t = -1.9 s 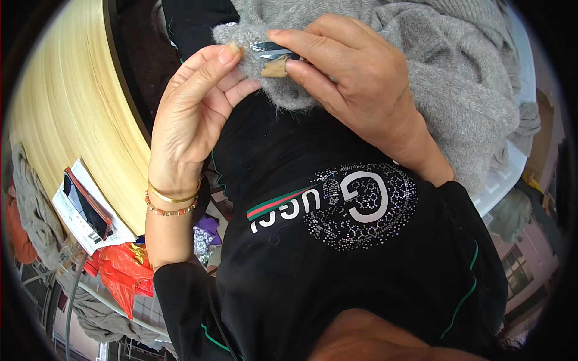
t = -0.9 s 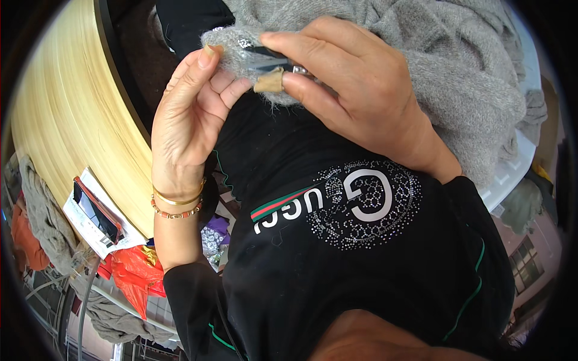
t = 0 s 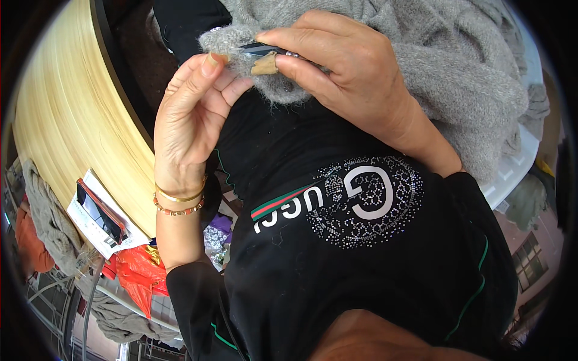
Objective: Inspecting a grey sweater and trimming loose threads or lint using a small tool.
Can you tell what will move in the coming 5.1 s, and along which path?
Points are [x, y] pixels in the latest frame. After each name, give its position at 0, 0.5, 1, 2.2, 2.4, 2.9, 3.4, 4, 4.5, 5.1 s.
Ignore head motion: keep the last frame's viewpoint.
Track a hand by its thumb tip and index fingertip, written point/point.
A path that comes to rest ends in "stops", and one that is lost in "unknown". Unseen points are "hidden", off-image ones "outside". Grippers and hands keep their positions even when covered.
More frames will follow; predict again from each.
metal thread snips: [268, 51] [303, 44] [301, 19] [213, 139] [217, 121] [234, 21] [249, 14] outside outside outside
grey sweater with rhinestone buttons: [379, 23] [387, 50] [388, 49] [263, 34] [266, 26] [328, 20] [335, 16] [358, 17] [312, 46] [310, 49]
left hand: [195, 65]/[212, 58] [190, 55]/[206, 43] [238, 52]/[256, 51] [115, 68]/[121, 56] [130, 63]/[139, 49] [176, 51]/[186, 29] [183, 51]/[185, 29] [201, 51]/[213, 39] [220, 61]/[222, 37] [228, 57]/[234, 40]
right hand: [275, 66]/[270, 41] [276, 62]/[268, 28] [259, 33]/[272, 42] [219, 148]/[201, 142] [217, 127]/[192, 121] [223, 47]/[217, 47] [231, 39]/[230, 42] [256, 1]/[250, 11] outside outside

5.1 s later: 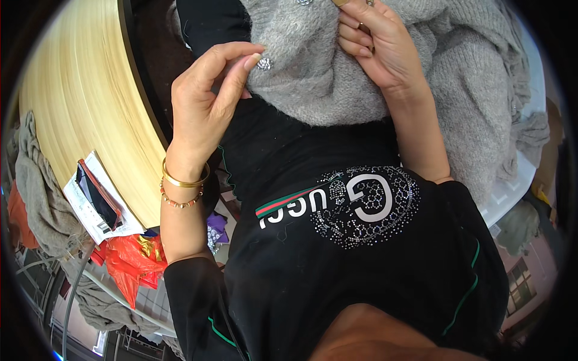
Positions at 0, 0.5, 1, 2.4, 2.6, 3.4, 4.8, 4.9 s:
metal thread snips: [368, 5] [327, 23] [296, 56] [378, 75] [420, 76] [375, 88] [437, 264] [444, 259]
grey sweater with rhinestone buttons: [330, 63] [339, 81] [350, 93] [392, 12] [389, 13] hidden hidden hidden
grey knit sweater: [470, 126] [470, 126] [470, 126] [470, 126] [470, 126] [470, 126] [480, 139] [483, 159]
left hand: [251, 60]/[259, 44] [248, 58]/[249, 49] [247, 58]/[246, 51] [295, 39]/outside [305, 29]/outside unknown
right hand: outside/[345, 6] [302, 39]/[294, 7] [295, 74]/[270, 52] [373, 84]/[356, 51] [418, 89]/[418, 48] [372, 101]/[372, 66] [422, 292]/[428, 283] [429, 291]/[436, 280]

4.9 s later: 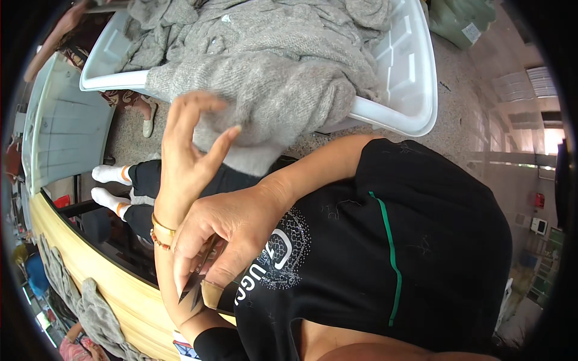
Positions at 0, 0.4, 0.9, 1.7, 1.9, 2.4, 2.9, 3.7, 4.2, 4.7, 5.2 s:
metal thread snips: [199, 274] [214, 207] [235, 165] [210, 210] [199, 224] [159, 211] [135, 196] [164, 222] [155, 174] [156, 71] [146, 51]
grey sweater with rhinestone buttons: [284, 36] [284, 36] [301, 36] [151, 91] [130, 135] [146, 226] [174, 252] [148, 249] [130, 258] [140, 246] [147, 225]
left hand: [228, 131]/[218, 109] [293, 68]/[313, 32] [283, 64]/[289, 31] [92, 167]/[97, 142] [90, 228]/[92, 196] [158, 346]/[147, 329] [170, 331]/[161, 320] [208, 261]/[197, 247] [162, 268]/[165, 273] [159, 259]/[140, 253] [153, 243]/[147, 235]
right hand: [215, 296]/[184, 293] [237, 230]/[189, 228] [255, 193]/[207, 184] [221, 241]/[185, 235] [212, 250]/[174, 239] [168, 226]/[139, 210] [129, 199]/[121, 195] [171, 244]/[166, 239] [118, 120]/[112, 123] [133, 77]/[128, 86] [153, 51]/[157, 60]

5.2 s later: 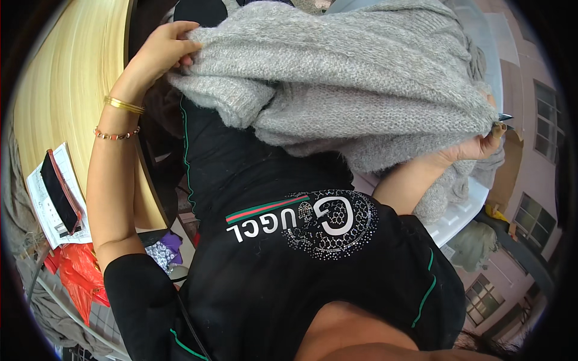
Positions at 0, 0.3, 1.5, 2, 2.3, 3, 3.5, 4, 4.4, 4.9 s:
metal thread snips: [501, 120] [506, 126] [239, 78] [233, 75] [232, 73] [238, 72] [297, 69] [305, 62] [330, 58] [328, 59]
grey sweater with rhinestone buttons: [339, 77] [324, 63] [335, 66] [332, 62] [330, 60] [337, 71] [282, 94] [282, 97] stops
left hand: [198, 43]/[199, 27] [136, 42]/[143, 8] [171, 72]/[166, 34] [183, 73]/[170, 37] [189, 78]/[175, 39] [192, 81]/[182, 43] [167, 80]/[175, 63] [190, 73]/[203, 46] [199, 78]/[207, 57] [219, 77]/[203, 70]
right hand: [500, 128]/[490, 119] [506, 134]/[494, 126] [248, 93]/[224, 61] [244, 86]/[223, 57] [243, 85]/[223, 54] [247, 84]/[232, 57] [298, 80]/[290, 54] [306, 73]/[305, 50] [315, 56]/[317, 35] [311, 58]/[314, 37]

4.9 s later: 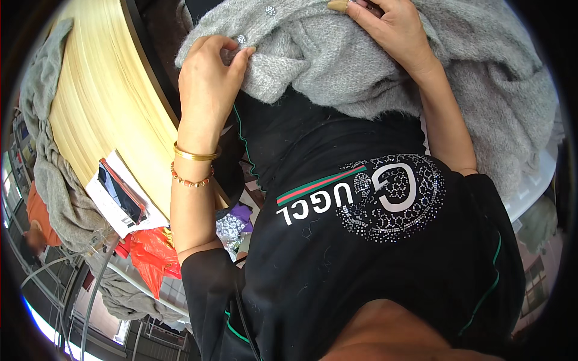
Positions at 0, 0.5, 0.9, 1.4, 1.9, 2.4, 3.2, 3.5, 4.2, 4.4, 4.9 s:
metal thread snips: [366, 5] [365, 4] [320, 12] [257, 46] [254, 52] [246, 56] hidden hidden [309, 28] [295, 38] [280, 39]
grey sweater with rhinestone buttons: [330, 54] [328, 53] [322, 64] [334, 91] [334, 94] [336, 100] [349, 57] [351, 58] [342, 81] [337, 85] [330, 89]
left hand: [248, 49]/[230, 47] [233, 55]/[229, 50] [225, 59]/[227, 56] [224, 61]/[230, 59] [229, 63]/[233, 62] [232, 65]/[235, 63] [265, 46]/[249, 35] [270, 39]/[254, 34] [249, 55]/[247, 48] [232, 54]/[236, 49] [230, 50]/[238, 47]
right hand: [345, 7]/outside [344, 8]/outside [317, 23]/outside [267, 53]/[256, 36] [268, 58]/[268, 46] [268, 61]/[269, 50] outside outside [314, 39]/[300, 14] [307, 49]/[289, 25] [297, 51]/[289, 28]

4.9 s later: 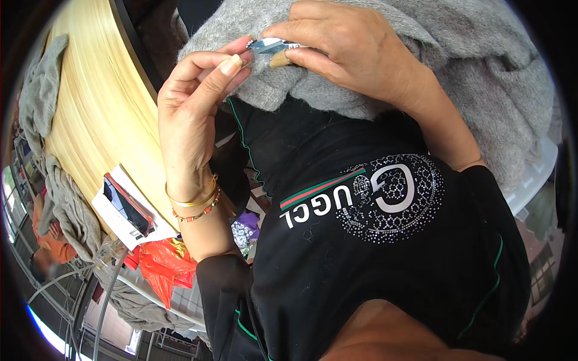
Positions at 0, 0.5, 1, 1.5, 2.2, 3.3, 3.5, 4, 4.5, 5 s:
metal thread snips: [276, 46] outside outside [385, 4] [379, 6] [344, 39] [345, 39] [404, 10] [438, 26] [410, 51]
grey sweater with rhinestone buttons: [330, 93] [351, 49] [362, 53] [363, 54] [369, 56] [360, 83] [360, 83] [361, 62] outside outside
left hand: [227, 60]/[235, 56] [218, 45]/[219, 48] [303, 40]/[293, 26] [305, 46]/[291, 35] [306, 39]/[303, 35] [293, 34]/[291, 29] [294, 34]/[292, 29] [322, 70]/outside outside unknown
right hand: [293, 57]/[284, 34] outside outside [362, 2]/outside [364, 9]/outside [354, 49]/[345, 31] [356, 48]/[348, 33] [396, 25]/outside [423, 34]/outside [398, 58]/[390, 15]

